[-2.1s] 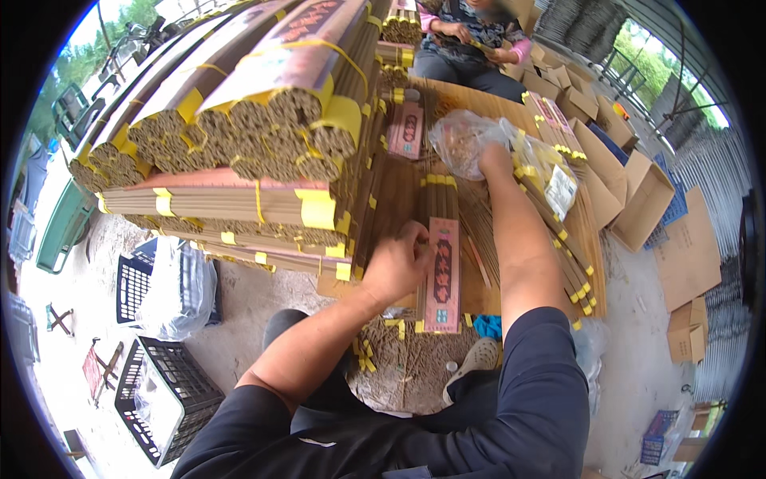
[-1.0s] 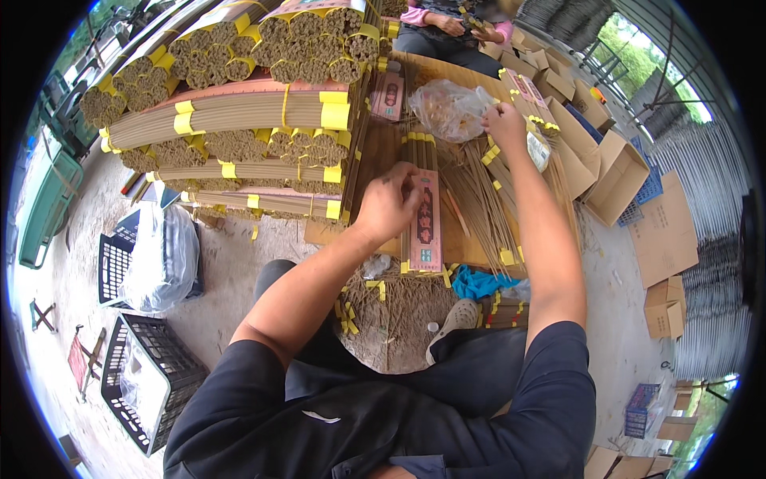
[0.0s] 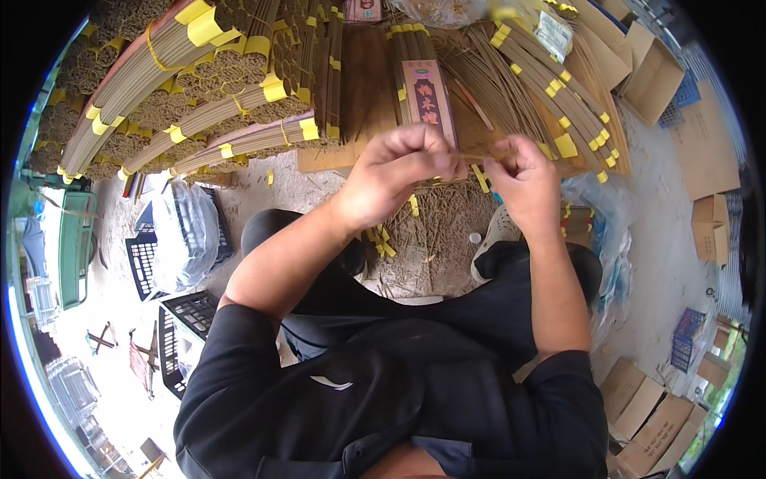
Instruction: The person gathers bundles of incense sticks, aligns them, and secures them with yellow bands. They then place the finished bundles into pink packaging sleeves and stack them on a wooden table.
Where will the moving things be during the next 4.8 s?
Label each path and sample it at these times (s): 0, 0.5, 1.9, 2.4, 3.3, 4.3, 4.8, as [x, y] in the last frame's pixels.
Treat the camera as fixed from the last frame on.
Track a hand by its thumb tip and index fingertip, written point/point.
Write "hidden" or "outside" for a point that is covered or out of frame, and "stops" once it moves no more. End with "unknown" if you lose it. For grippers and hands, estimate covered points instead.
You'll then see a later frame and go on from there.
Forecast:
incense pack with pink label: [423, 96] [423, 96] [426, 102] [427, 101] [419, 98] outside outside
yellow rubber band: [472, 157] [453, 198] hidden hidden hidden [552, 151] [560, 347]
left hand: [444, 158]/[442, 168] [411, 219]/[399, 219] [423, 151]/[408, 156] [418, 143]/[409, 150] [429, 141]/[428, 147] [486, 62]/[402, 22] unknown
right hand: [487, 154]/[495, 152] [516, 180]/[481, 186] [451, 146]/[460, 160] [463, 134]/[458, 158] [438, 120]/[431, 132] [627, 120]/[527, 49] [678, 432]/[538, 112]

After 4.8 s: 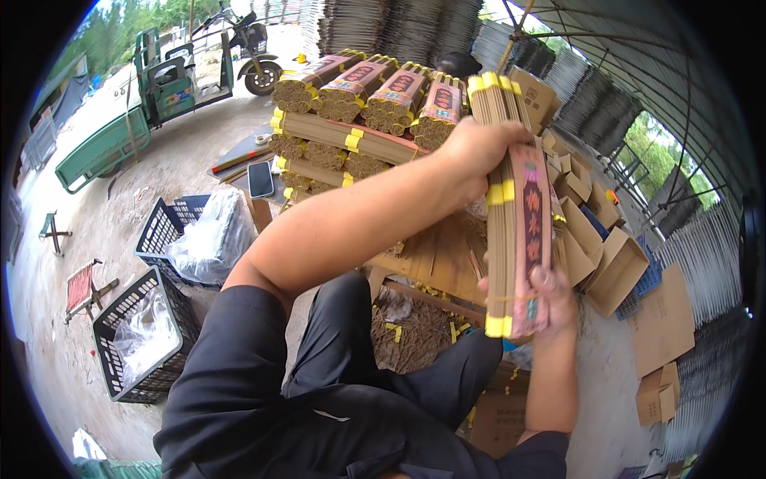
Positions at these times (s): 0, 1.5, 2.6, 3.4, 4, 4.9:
incense pack with pink label: [516, 204] [404, 60] [394, 53] stops
yellow rubber band: [512, 298] [456, 75] hidden hidden hidden hidden
bunch of yellow-banded incense bundles: [527, 266] [527, 266] [527, 266] [527, 266] [519, 262] [520, 215]
left hand: [527, 131]/[523, 132] [353, 27]/[336, 29] outside [488, 288]/[488, 286] [528, 273]/[525, 276] [500, 237]/[498, 213]
right hand: [544, 270]/[509, 238] [472, 65]/[477, 77] [542, 178]/[535, 179] [513, 277]/[515, 276] [526, 255]/[532, 259] [507, 223]/[512, 217]

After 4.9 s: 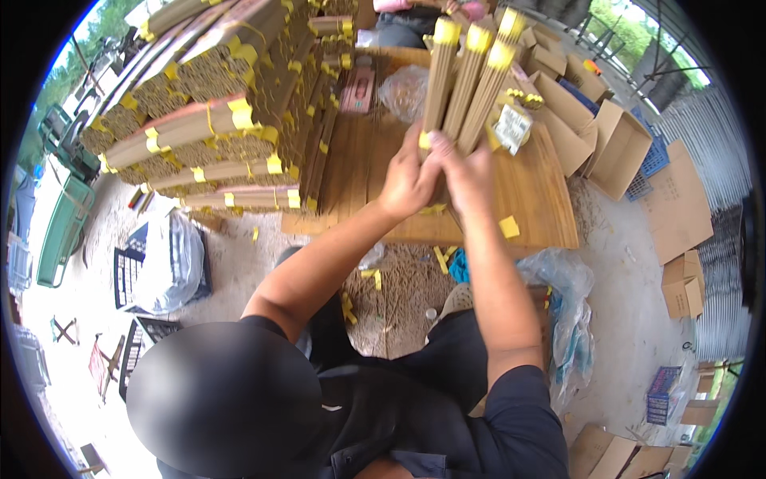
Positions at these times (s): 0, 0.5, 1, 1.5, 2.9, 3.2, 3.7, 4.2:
bunch of yellow-banded incense bundles: [461, 114] [424, 133] [437, 140] [426, 131] [418, 131] stops
left hand: [439, 155]/[427, 120] [425, 177]/[407, 129] [422, 182]/[417, 130] [426, 162]/[413, 125] [409, 139]/[418, 127] [409, 137]/[416, 127] [416, 153]/[404, 116] [423, 144]/[408, 106]
right hand: [437, 134]/[451, 120] [420, 146]/[446, 113] [462, 132]/[473, 118] [430, 122]/[451, 107] [416, 124]/[452, 106] [426, 120]/[464, 105] [418, 112]/[437, 104] [424, 124]/[452, 97]

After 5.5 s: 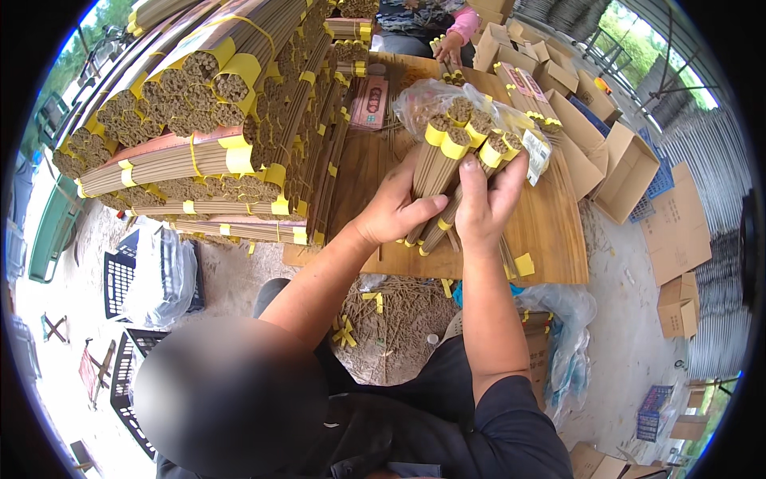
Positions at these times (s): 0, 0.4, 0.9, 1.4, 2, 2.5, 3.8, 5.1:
bunch of yellow-banded incense bundles: [452, 174] [454, 172] [450, 178] [448, 178] [455, 175] [460, 177] [468, 180] [469, 182]
left hand: [443, 203]/[440, 149] [453, 214]/[449, 153] [451, 205]/[445, 159] [447, 182]/[443, 165] [454, 196]/[447, 167] [456, 214]/[452, 146] [463, 230]/[441, 170] [442, 193]/[445, 159]
right hand: [470, 159]/[497, 130] [482, 149]/[499, 124] [445, 168]/[483, 123] [462, 165]/[497, 129] [462, 160]/[502, 124] [488, 189]/[502, 129] [446, 199]/[507, 116] [450, 189]/[483, 135]

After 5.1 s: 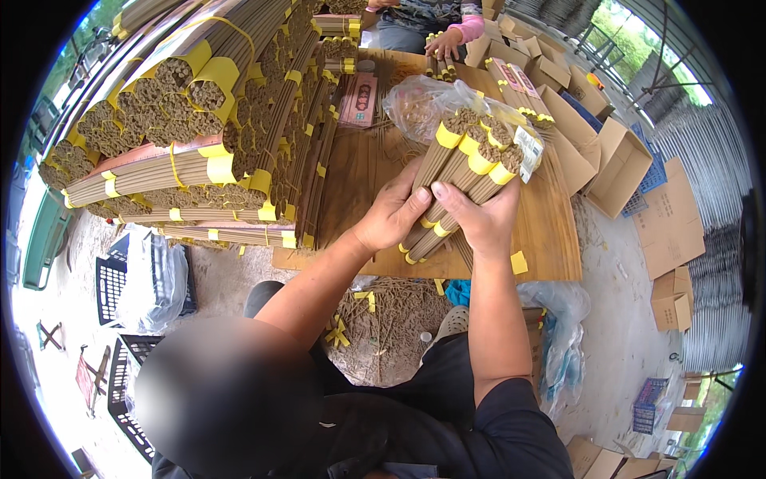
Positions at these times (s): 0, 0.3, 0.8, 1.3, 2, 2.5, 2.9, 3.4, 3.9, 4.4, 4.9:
bunch of yellow-banded incense bundles: [461, 182] [467, 180] [464, 180] [462, 182] [465, 188] [472, 194] [479, 196] [482, 192] [476, 191] [459, 181] [459, 172]
left hand: [433, 194]/[435, 158] [442, 195]/[439, 154] [438, 200]/[437, 172] [450, 243]/[443, 176] [461, 243]/[462, 186] [465, 243]/[465, 177] [470, 251]/[470, 181] [457, 254]/[456, 191] [460, 224]/[453, 175] [447, 209]/[440, 167] [447, 198]/[436, 165]
right hand: [440, 190]/[475, 133] [450, 193]/[480, 136] [448, 193]/[467, 156] [443, 196]/[463, 158] [451, 216]/[472, 167] [534, 170]/[530, 140] [526, 181]/[540, 127] [474, 193]/[506, 146] [476, 182]/[490, 159] [461, 186]/[476, 170] [475, 169]/[497, 158]

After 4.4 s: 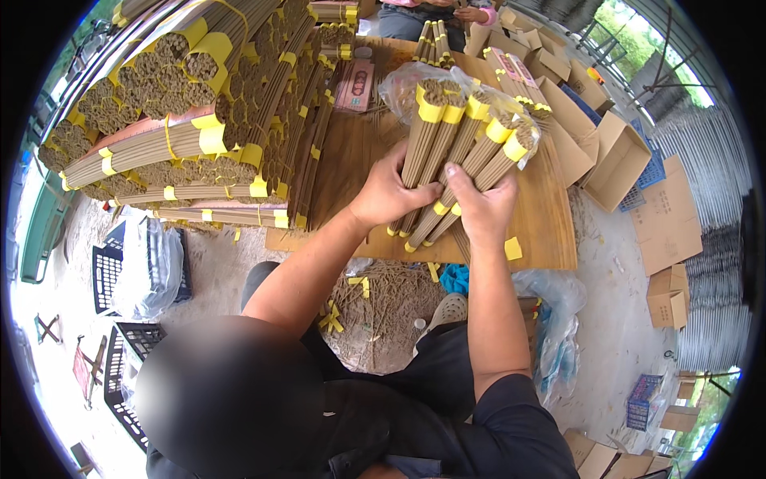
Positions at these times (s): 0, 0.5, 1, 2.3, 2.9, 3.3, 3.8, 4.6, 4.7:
bunch of yellow-banded incense bundles: [452, 162] [453, 153] [416, 144] [440, 160] [438, 164] [445, 163] [448, 162] [454, 176] [453, 179]
left hand: [440, 190]/[434, 149] [441, 179]/[430, 147] [435, 173]/[427, 158] [437, 210]/[426, 149] [431, 220]/[426, 163] [435, 230]/[427, 160] [436, 213]/[433, 169] [438, 224]/[442, 181] [440, 224]/[444, 182]
right hand: [454, 166]/[469, 151] [468, 150]/[491, 139] [501, 169]/[508, 156] [449, 162]/[464, 127] [453, 140]/[453, 129] [489, 154]/[464, 133] [479, 156]/[483, 137] [470, 194]/[493, 145] [471, 196]/[495, 149]

